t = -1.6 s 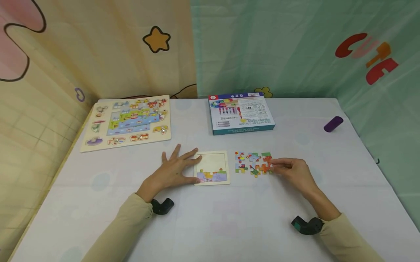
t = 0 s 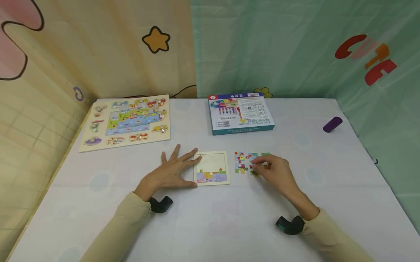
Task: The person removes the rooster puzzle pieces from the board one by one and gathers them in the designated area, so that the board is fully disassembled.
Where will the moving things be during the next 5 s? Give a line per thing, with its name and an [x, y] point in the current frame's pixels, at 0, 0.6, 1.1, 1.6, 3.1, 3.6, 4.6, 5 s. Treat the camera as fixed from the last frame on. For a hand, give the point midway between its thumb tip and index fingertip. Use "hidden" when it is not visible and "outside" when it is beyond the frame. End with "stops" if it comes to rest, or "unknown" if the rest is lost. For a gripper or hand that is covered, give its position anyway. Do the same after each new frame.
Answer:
pink-purple corner jigsaw piece: [201, 177] [201, 177] [201, 177] [201, 177] [239, 182] stops
right hand: [252, 167] [206, 176] [204, 177] [203, 177] [241, 180] [243, 182] [237, 178] [218, 176]

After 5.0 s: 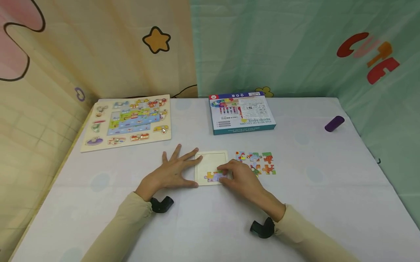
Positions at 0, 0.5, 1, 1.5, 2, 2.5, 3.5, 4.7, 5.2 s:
yellow and purple jigsaw piece: [211, 177] [211, 177] [211, 177] [211, 176] [212, 176] [235, 177] [256, 182] hidden hidden
right hand: [218, 176] [215, 178] [215, 179] [215, 178] [217, 175] [240, 176] [261, 181] [226, 175] [221, 175]

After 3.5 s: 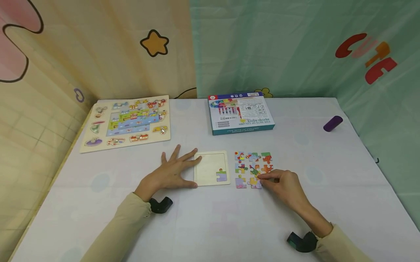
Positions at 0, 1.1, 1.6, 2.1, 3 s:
green and purple corner jigsaw piece: [222, 175] [222, 175] [221, 175] [221, 175] [261, 180]
right hand: [260, 181] [225, 175] [220, 175] [221, 173] [259, 174]

